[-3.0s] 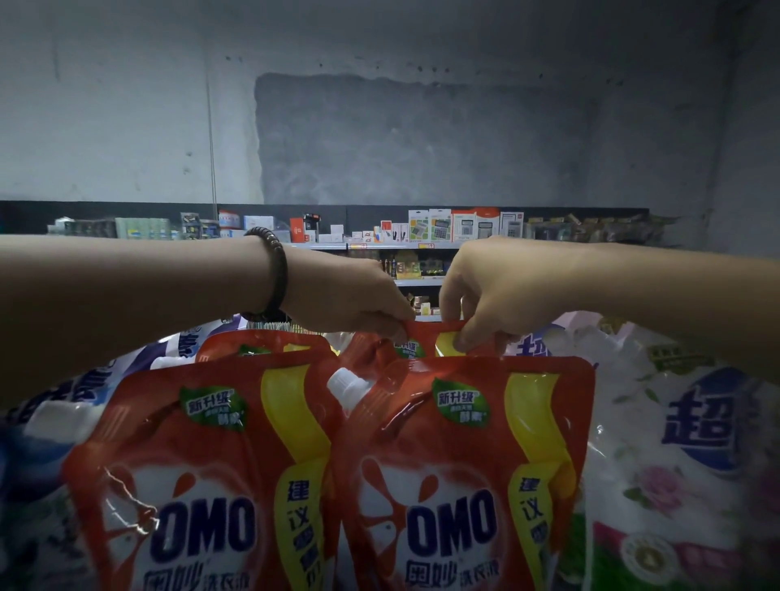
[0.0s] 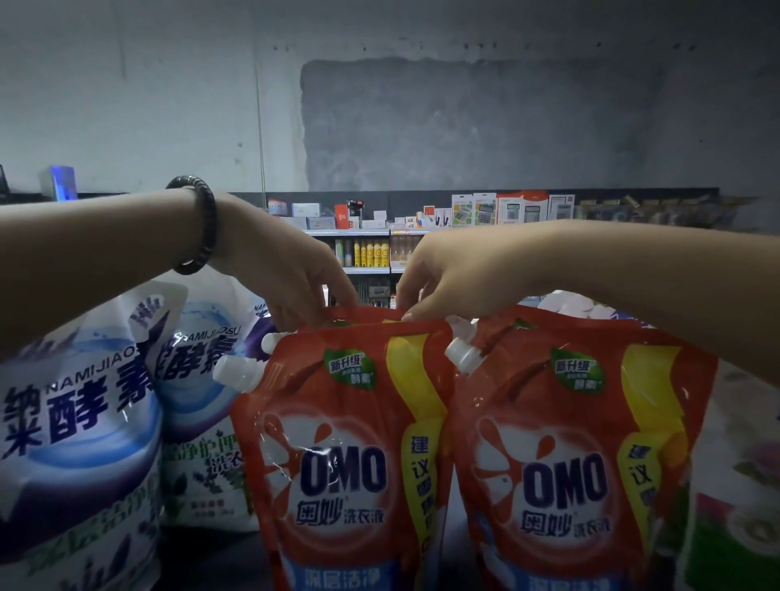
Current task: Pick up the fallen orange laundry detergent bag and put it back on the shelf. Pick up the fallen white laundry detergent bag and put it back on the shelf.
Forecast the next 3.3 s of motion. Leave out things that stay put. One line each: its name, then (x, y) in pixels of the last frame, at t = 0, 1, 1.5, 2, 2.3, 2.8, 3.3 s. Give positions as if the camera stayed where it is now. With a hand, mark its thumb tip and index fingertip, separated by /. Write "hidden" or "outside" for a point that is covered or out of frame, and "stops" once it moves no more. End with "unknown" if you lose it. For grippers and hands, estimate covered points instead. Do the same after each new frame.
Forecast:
left hand: (338, 329)/(349, 337) (387, 258)/(379, 264) (449, 373)/(445, 362) outside outside unknown
right hand: (400, 310)/(393, 316) (426, 253)/(427, 261) (526, 396)/(509, 397) outside outside outside unknown

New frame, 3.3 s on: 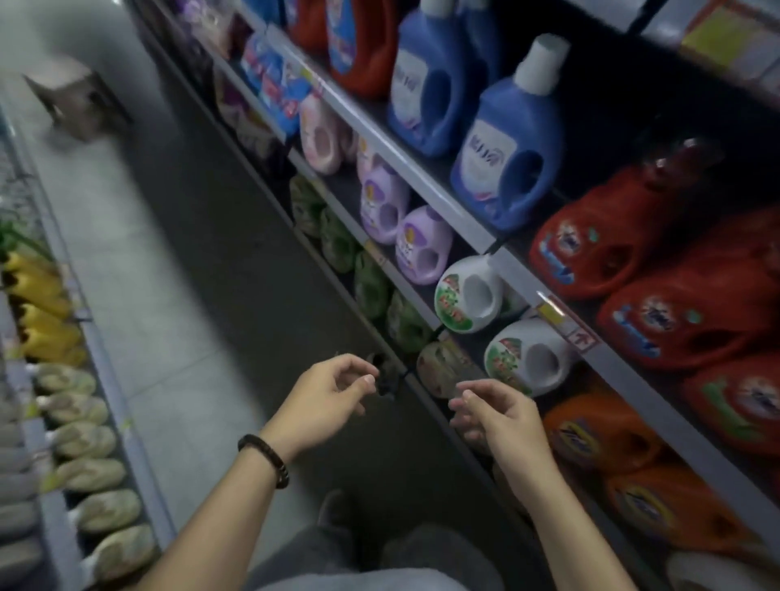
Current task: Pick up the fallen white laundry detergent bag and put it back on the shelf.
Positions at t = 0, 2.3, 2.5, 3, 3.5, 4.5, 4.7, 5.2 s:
white and purple detergent pouch: (385, 373) (385, 373) (361, 374) (361, 376) (355, 377) (352, 375) (351, 373) (332, 322)
left hand: (367, 377)/(376, 376) (341, 391)/(343, 386) (336, 393)/(338, 389) (344, 393)/(344, 389) (341, 396)/(342, 393) (340, 406)/(339, 394) (336, 392)/(338, 392) (316, 334)/(320, 338)
right hand: (466, 396)/(458, 393) (394, 386)/(400, 387) (391, 384)/(393, 384) (390, 373)/(398, 380) (383, 385)/(384, 391) (353, 384)/(344, 393) (355, 382)/(347, 392) (345, 331)/(337, 343)

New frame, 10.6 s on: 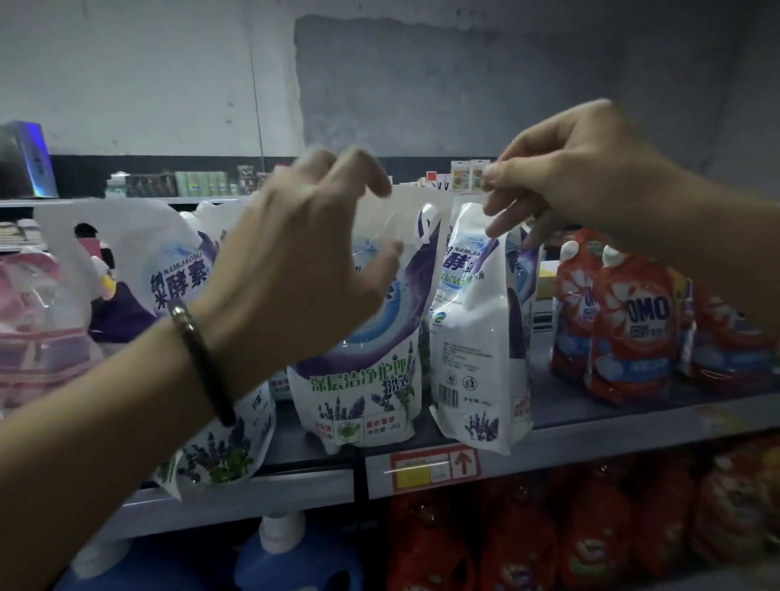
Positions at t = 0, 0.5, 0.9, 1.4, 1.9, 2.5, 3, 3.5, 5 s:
white and purple detergent pouch: (479, 331) (479, 331) (479, 331) (481, 330) (462, 332) (465, 336) (477, 321) (492, 316) (517, 311)
left hand: (399, 241)/(378, 191) (500, 284)/(474, 261) (554, 290)/(501, 249) (518, 263)/(493, 284) (476, 264)/(478, 300) (465, 259)/(467, 301) (455, 245)/(442, 293) (460, 245)/(438, 269) (557, 359)/(498, 326)
right hand: (492, 177)/(494, 194) (557, 236)/(550, 251) (527, 287)/(523, 283) (505, 277)/(495, 271) (496, 252)/(487, 249) (507, 217)/(507, 218) (553, 199)/(553, 203) (565, 191)/(575, 192) (608, 204)/(612, 202)

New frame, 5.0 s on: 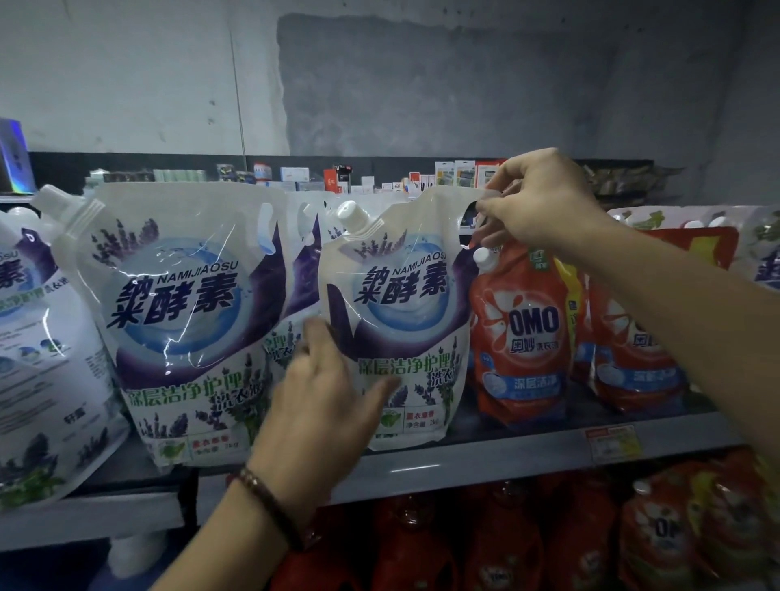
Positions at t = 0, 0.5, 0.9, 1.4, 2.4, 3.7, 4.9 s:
white and purple detergent pouch: (183, 323) (183, 323) (183, 323) (183, 323) (183, 323) (200, 325) (246, 327)
white and purple detergent pouch: (400, 319) (400, 320) (402, 318) (399, 316) (410, 336) stops
left hand: (403, 376)/(344, 338) (408, 437)/(350, 368) (396, 441)/(348, 369) (395, 430)/(345, 357) (350, 417)/(332, 390) (171, 445)/(135, 366) (221, 439)/(190, 371)
right hand: (484, 204)/(486, 202) (514, 265)/(526, 257) (438, 418)/(455, 396) (425, 412)/(442, 384) (418, 430)/(436, 399) (197, 400)/(254, 349) (254, 410)/(295, 358)

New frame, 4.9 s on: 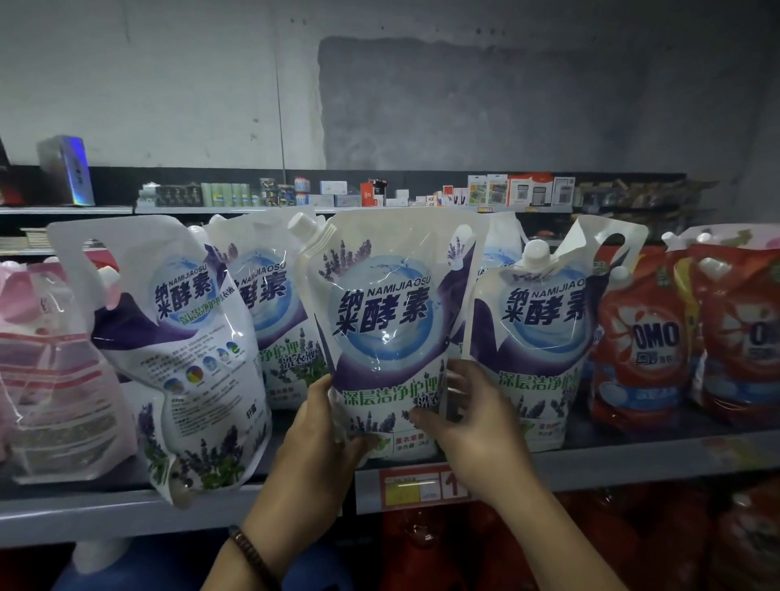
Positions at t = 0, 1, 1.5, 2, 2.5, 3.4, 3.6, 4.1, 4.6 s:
white and purple detergent pouch: (183, 356) (183, 356) (220, 359) (225, 356) (224, 354) (260, 338) (256, 340) (261, 338) (268, 337)
left hand: (370, 436)/(339, 374) (98, 433)/(70, 412) (128, 424)/(129, 378) (130, 356)/(187, 360) (136, 348)/(212, 351) (178, 352)/(201, 344) (208, 401)/(160, 340) (214, 448)/(185, 338) (240, 443)/(190, 337)
right hand: (409, 410)/(437, 364) (277, 441)/(295, 433) (150, 441)/(217, 362) (111, 443)/(205, 347) (73, 417)/(215, 338) (215, 360)/(226, 369) (208, 355)/(230, 360) (224, 409)/(272, 361) (147, 471)/(227, 371)

